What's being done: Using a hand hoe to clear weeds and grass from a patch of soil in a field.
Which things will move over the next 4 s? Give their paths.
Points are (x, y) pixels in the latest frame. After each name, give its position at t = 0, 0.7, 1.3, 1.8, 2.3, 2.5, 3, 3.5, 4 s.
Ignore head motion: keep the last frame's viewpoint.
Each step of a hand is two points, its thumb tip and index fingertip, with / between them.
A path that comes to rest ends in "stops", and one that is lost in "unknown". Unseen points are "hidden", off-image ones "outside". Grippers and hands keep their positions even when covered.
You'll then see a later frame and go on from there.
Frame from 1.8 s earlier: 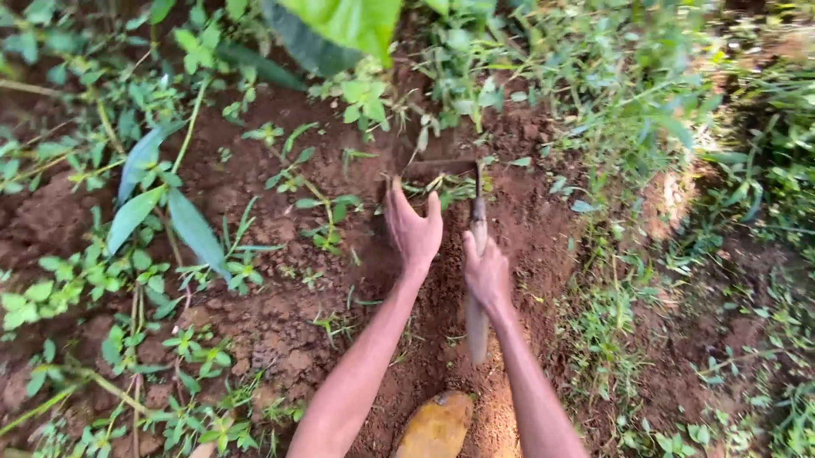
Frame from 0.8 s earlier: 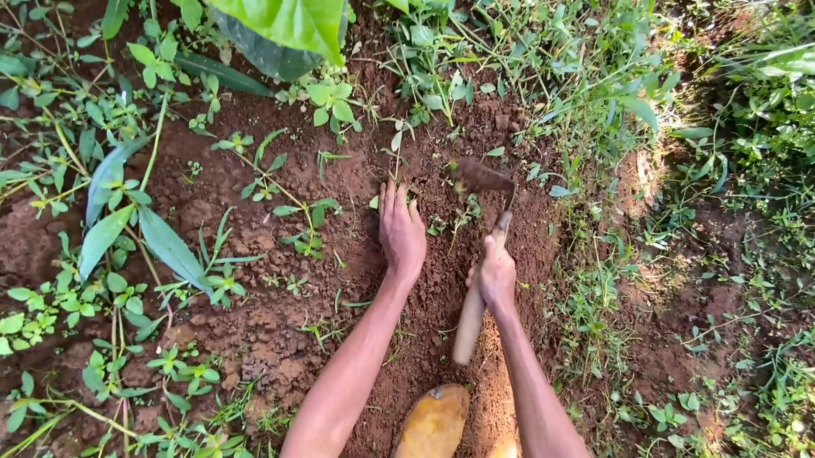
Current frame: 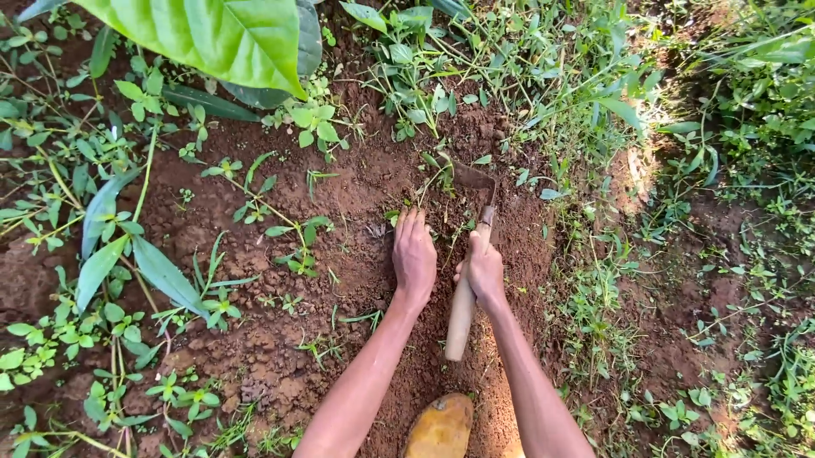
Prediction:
hand hoe with wooden handle: (480, 242) (497, 230) (513, 252) (500, 268) (492, 271) (511, 279) (537, 255) (463, 291) (494, 331)
small thin weed sprig: (436, 174) (431, 181) (438, 202) (443, 208) (435, 199) (424, 161) (481, 217) (498, 216) (498, 216)
left hand: (423, 232)/(424, 214) (422, 238)/(424, 218) (429, 238)/(427, 221) (433, 241)/(430, 223) (415, 224)/(420, 214) (421, 206)/(426, 192) (486, 285)/(496, 254) (359, 213)/(362, 199) (409, 226)/(419, 215)
right hand: (473, 234)/(466, 252) (492, 219)/(480, 235) (508, 249)/(500, 264) (495, 265)/(487, 282) (486, 261)/(479, 282) (508, 274)/(495, 288) (527, 249)/(517, 269) (464, 283)/(448, 301) (488, 321)/(476, 337)

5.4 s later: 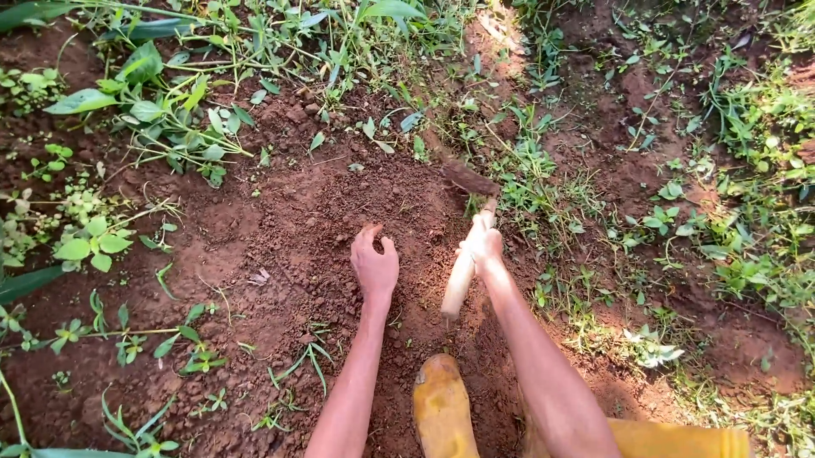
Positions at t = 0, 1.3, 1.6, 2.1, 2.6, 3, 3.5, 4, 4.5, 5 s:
hand hoe with wooden handle: (480, 229) (445, 222) (445, 244) (449, 188) (421, 186) (433, 177) (379, 203) (345, 169) (384, 102) (409, 94)
broad-leaved weed clump: (166, 114) (166, 114) (166, 114) (166, 114) (166, 114) (166, 114) (166, 114) (166, 114) (166, 114) (331, 90)
left hand: (384, 243)/(384, 231) (367, 244)/(369, 227) (368, 244)/(369, 230) (372, 249)/(371, 233) (379, 251)/(373, 236) (346, 226)/(346, 210) (336, 246)/(328, 232) (283, 279)/(281, 276) (226, 124)/(160, 141) (328, 138)/(330, 136)
right hand: (472, 215)/(471, 231) (435, 216)/(441, 230) (434, 244)/(438, 258) (437, 171)/(438, 190) (413, 174)/(413, 193) (425, 161)/(423, 187) (365, 203)/(382, 218) (326, 175)/(348, 188) (365, 94)/(372, 117) (397, 94)/(402, 112)

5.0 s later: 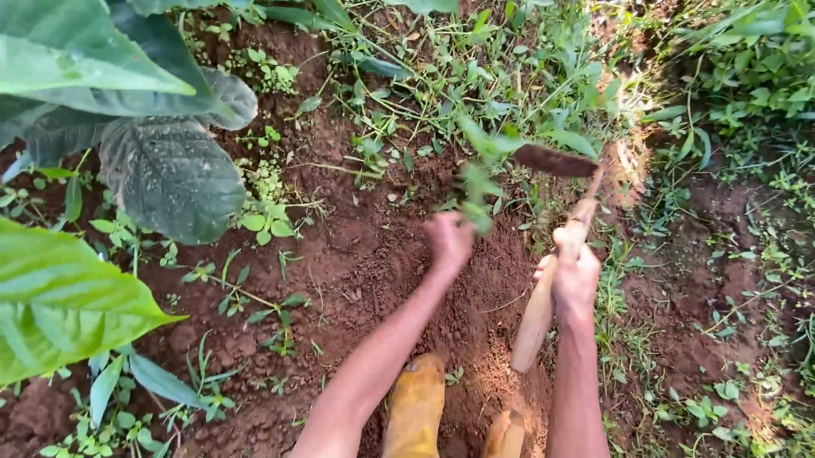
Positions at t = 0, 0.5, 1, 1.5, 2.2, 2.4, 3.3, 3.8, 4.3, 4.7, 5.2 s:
hand hoe with wooden handle: (569, 238) (537, 229) (482, 237) (565, 204) (551, 248) (559, 261) (543, 278) (525, 249) (510, 244) (510, 250) (521, 250)
broad-leaved weed clump: (481, 172) (582, 297) stops
small leafy weed tuft: (369, 155) (369, 155) (373, 130) (499, 247) hidden hidden hidden hidden hidden hidden hidden
long-stemmed grass weed: (541, 114) (541, 114) (541, 114) (541, 114) (541, 114) (541, 114) (497, 122) (418, 130) (396, 128) (382, 141) (383, 145)
left hand: (471, 224)/(473, 221) (458, 230)/(460, 217) (386, 141)/(384, 139) (506, 284)/(515, 275) (482, 178)/(484, 153) (488, 176)/(488, 151) (494, 157)/(487, 150) (463, 155)/(469, 156) (459, 179)/(468, 177) (456, 182)/(465, 180) (458, 184)/(460, 179)
right hand: (559, 233)/(553, 246) (524, 216)/(518, 230) (469, 225)/(466, 240) (550, 191)/(549, 212) (546, 239)/(535, 249) (556, 249)/(545, 259) (536, 267)/(527, 278) (530, 237)/(515, 247) (512, 234)/(501, 245) (504, 237)/(495, 251) (525, 240)/(507, 244)

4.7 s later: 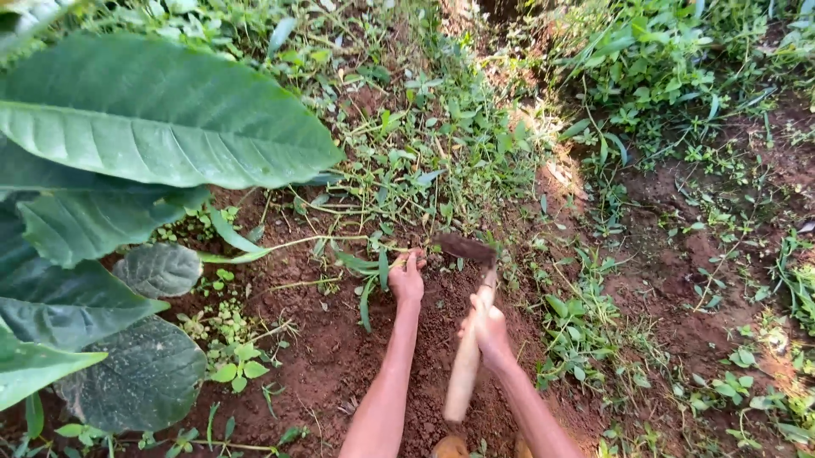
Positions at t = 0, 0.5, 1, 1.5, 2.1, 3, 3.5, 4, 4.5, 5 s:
hand hoe with wooden handle: (481, 308) (491, 304) (495, 296) (508, 301) (483, 299) (507, 298) (515, 292) (481, 304) (499, 305) (510, 298)
right hand: (471, 298)/(468, 314) (491, 294)/(477, 303) (498, 290)/(487, 300) (515, 291)/(497, 299) (472, 286)/(472, 303) (501, 290)/(492, 302) (515, 274)/(506, 288) (471, 292)/(468, 306) (490, 292)/(489, 306) (511, 289)/(499, 299)

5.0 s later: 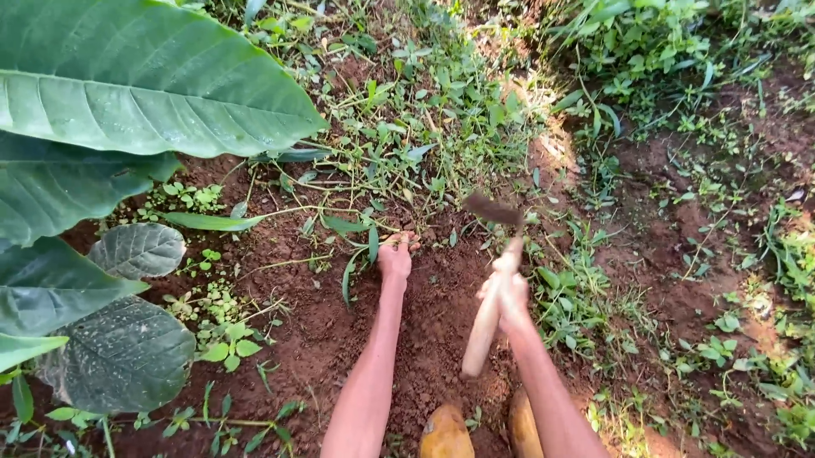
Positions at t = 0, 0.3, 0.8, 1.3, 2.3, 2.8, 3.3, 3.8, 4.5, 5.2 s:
hand hoe with wooden handle: (502, 272) (477, 283) (487, 273) (496, 272) (504, 275) (475, 282) (476, 287) (481, 279) (469, 283) (501, 273)
right hand: (503, 263)/(491, 273) (472, 272)/(464, 278) (482, 265)/(480, 271) (488, 268)/(483, 273) (499, 265)/(492, 273) (464, 269)/(461, 278) (461, 278)/(462, 286) (469, 269)/(466, 277) (458, 280)/(454, 288) (494, 264)/(492, 273)

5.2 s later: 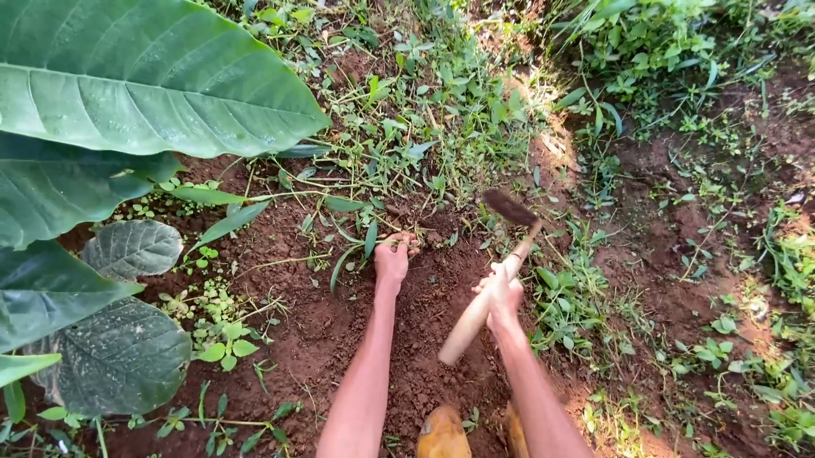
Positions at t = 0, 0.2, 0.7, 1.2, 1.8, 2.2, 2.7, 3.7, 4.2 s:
hand hoe with wooden handle: (502, 274) (462, 286) (487, 268) (495, 267) (461, 281) (488, 266) (479, 270) (461, 283) (459, 238)
long-stemmed grass weed: (325, 197) (325, 196) (314, 204) (318, 196) (392, 171) (391, 175) (402, 168) (362, 184) (361, 203)
left hand: (405, 240)/(411, 236) (402, 242)/(411, 240) (393, 242)/(400, 240) (393, 252)/(399, 247) (409, 232)/(405, 228) (410, 234)/(405, 226) (407, 235)/(405, 225) (389, 248)/(386, 247) (400, 277)/(394, 277)
right hand: (494, 264)/(492, 273) (451, 283)/(449, 291) (474, 267)/(474, 275) (488, 254)/(487, 261) (448, 284)/(448, 291) (473, 262)/(475, 272) (466, 267)/(466, 273) (445, 283)/(446, 291) (447, 237)/(446, 240)

